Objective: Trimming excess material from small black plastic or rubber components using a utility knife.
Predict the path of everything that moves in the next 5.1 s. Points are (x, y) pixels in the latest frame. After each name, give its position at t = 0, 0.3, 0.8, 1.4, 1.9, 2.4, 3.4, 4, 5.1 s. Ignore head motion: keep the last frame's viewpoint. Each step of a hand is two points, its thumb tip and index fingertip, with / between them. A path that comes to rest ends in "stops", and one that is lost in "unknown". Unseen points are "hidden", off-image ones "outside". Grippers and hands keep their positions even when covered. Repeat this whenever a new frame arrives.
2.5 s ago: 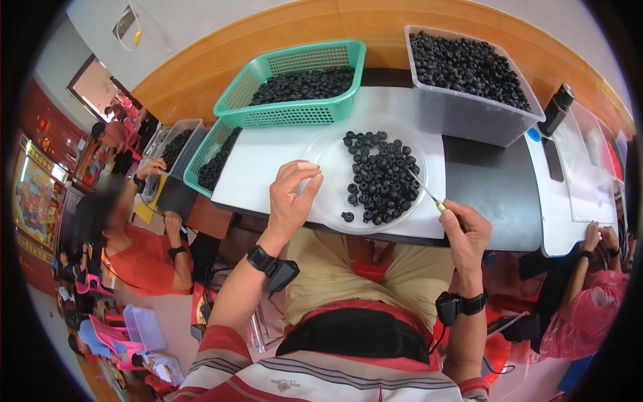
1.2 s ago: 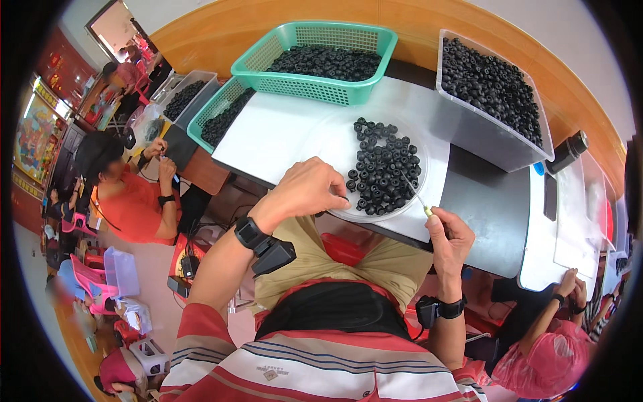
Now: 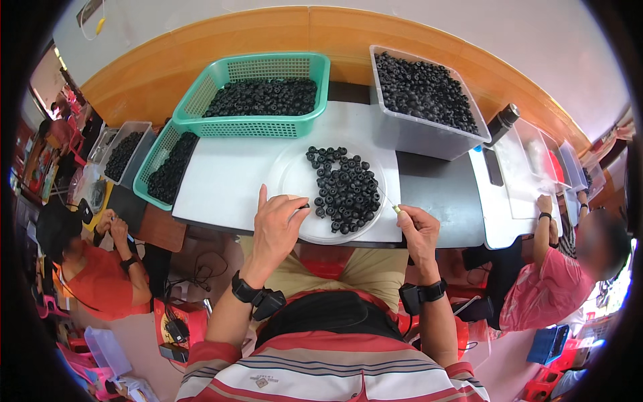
small knife with yellow-green handle: (396, 208) (396, 208) (397, 208) (403, 209) (353, 224) (359, 226) (379, 221) (400, 234) (395, 240)
small black ring component: (303, 206) (306, 205) (310, 204) (316, 202) (325, 201) (333, 209) (334, 215) hidden hidden
left hand: (305, 212)/(305, 204) (308, 212)/(307, 203) (311, 214)/(312, 206) (312, 209)/(313, 198) (313, 205)/(319, 194) (320, 210)/(327, 201) (325, 215)/(331, 209) (287, 138)/(283, 126) (323, 212)/(327, 201)
right hand: (400, 215)/(398, 209) (400, 214)/(399, 209) (400, 214)/(399, 210) (406, 217)/(404, 210) (358, 233)/(361, 218) (361, 234)/(366, 223) (382, 231)/(386, 220) (400, 244)/(403, 235) (397, 248)/(400, 238)

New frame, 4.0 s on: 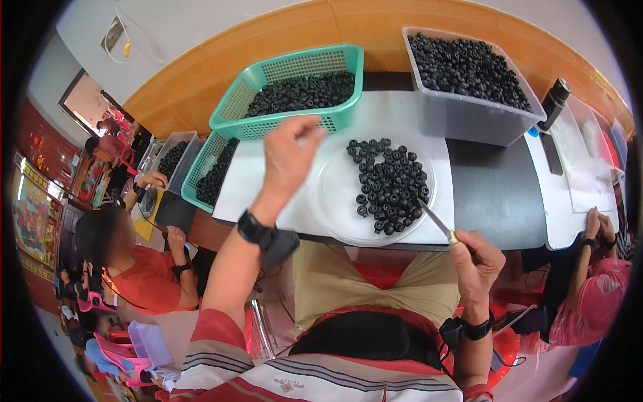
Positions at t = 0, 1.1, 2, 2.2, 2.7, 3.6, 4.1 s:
small knife with yellow-green handle: (450, 235) (445, 242) (411, 230) (409, 232) (412, 232) (418, 239) (444, 212)
small black ring component: (362, 199) (364, 202) (382, 205) (380, 206) (381, 210) (389, 215) (396, 229)
left hand: (321, 133)/(316, 120) (365, 211)/(368, 199) (367, 212)/(375, 197) (367, 213)/(376, 198) (368, 220)/(374, 205) (381, 227)/(382, 212) (383, 234)/(391, 220)
right hand: (450, 247)/(454, 236) (447, 252)/(450, 240) (414, 243)/(419, 226) (412, 245)/(418, 228) (413, 244)/(420, 228) (418, 253)/(427, 234) (442, 225)/(448, 211)

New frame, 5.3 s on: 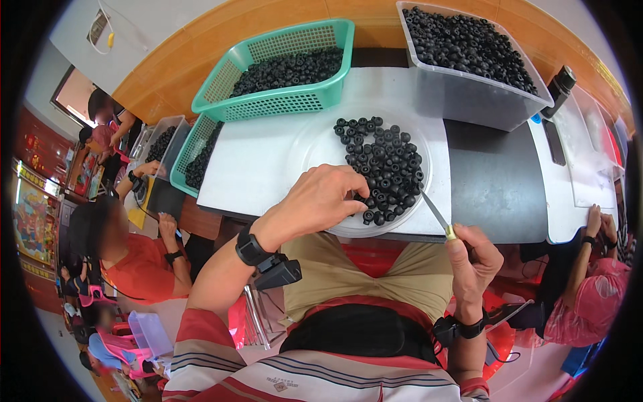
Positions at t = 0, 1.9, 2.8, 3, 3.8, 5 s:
small knife with yellow-green handle: (449, 231) (403, 215) (427, 199) (423, 217) (405, 227) (455, 227)
small black ring component: (360, 198) hidden (383, 231) (370, 206) (368, 201) hidden
left hand: (361, 207)/(361, 195) (375, 212)/(383, 202) (372, 228)/(378, 217) (364, 209)/(369, 199) (356, 209)/(363, 194) (281, 77)/(273, 68)
right hand: (450, 243)/(455, 230) (404, 231)/(413, 208) (427, 218)/(433, 202) (427, 230)/(434, 212) (405, 242)/(415, 223) (456, 238)/(461, 225)

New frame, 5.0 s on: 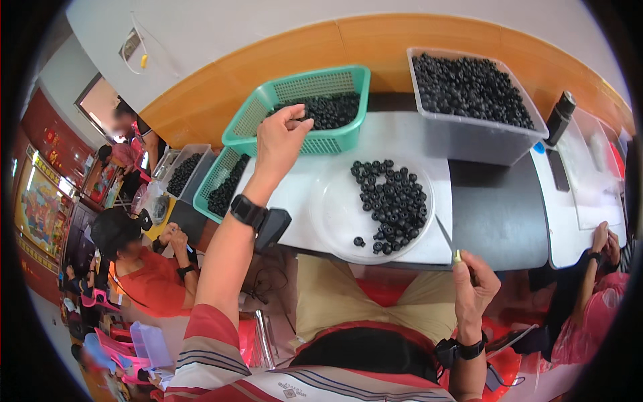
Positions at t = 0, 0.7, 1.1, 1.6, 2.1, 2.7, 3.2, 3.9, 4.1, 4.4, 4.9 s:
small knife with yellow-green handle: (456, 255) (454, 261) (451, 257) (399, 230) (397, 233) (408, 236) (398, 251) (445, 228) (410, 252) (410, 251) (438, 241)
small black ring component: (359, 241) (357, 237) (371, 238) (393, 239) (385, 244) (393, 247) (383, 229) (384, 252) (378, 241) (371, 226) (359, 205)
left hand: (307, 120)/(300, 111) (363, 246)/(365, 234) (368, 239)/(372, 233) (381, 235)/(391, 230) (376, 241)/(385, 234) (382, 246)/(392, 236) (368, 235)/(377, 220) (367, 249)/(385, 241) (369, 237)/(381, 230) (364, 236)/(380, 226) (348, 205)/(353, 200)
right hand: (457, 265)/(462, 254) (454, 271)/(458, 259) (451, 267)/(455, 256) (386, 256)/(404, 228) (386, 257)/(404, 229) (398, 259)/(415, 232) (399, 264)/(407, 245) (443, 237)/(447, 227) (411, 266)/(419, 247) (408, 264)/(418, 247) (437, 253)/(442, 239)

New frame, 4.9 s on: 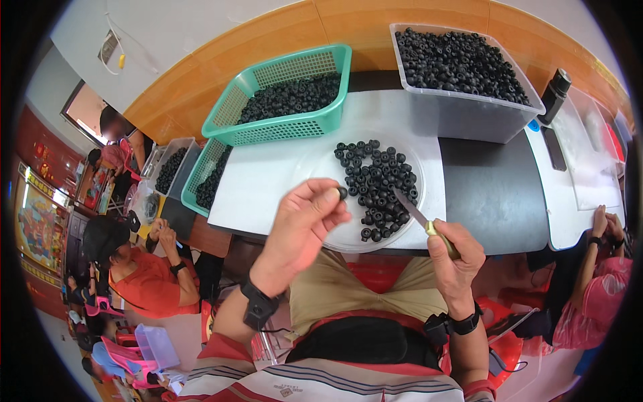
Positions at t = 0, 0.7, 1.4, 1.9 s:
small knife with yellow-green handle: (429, 227) (444, 221) stops
left hand: (329, 193)/(335, 188) (352, 186)/(354, 176) (352, 200)/(354, 191) (355, 200)/(358, 192)
right hand: (429, 240)/(434, 225) (445, 230)/(448, 217) stops

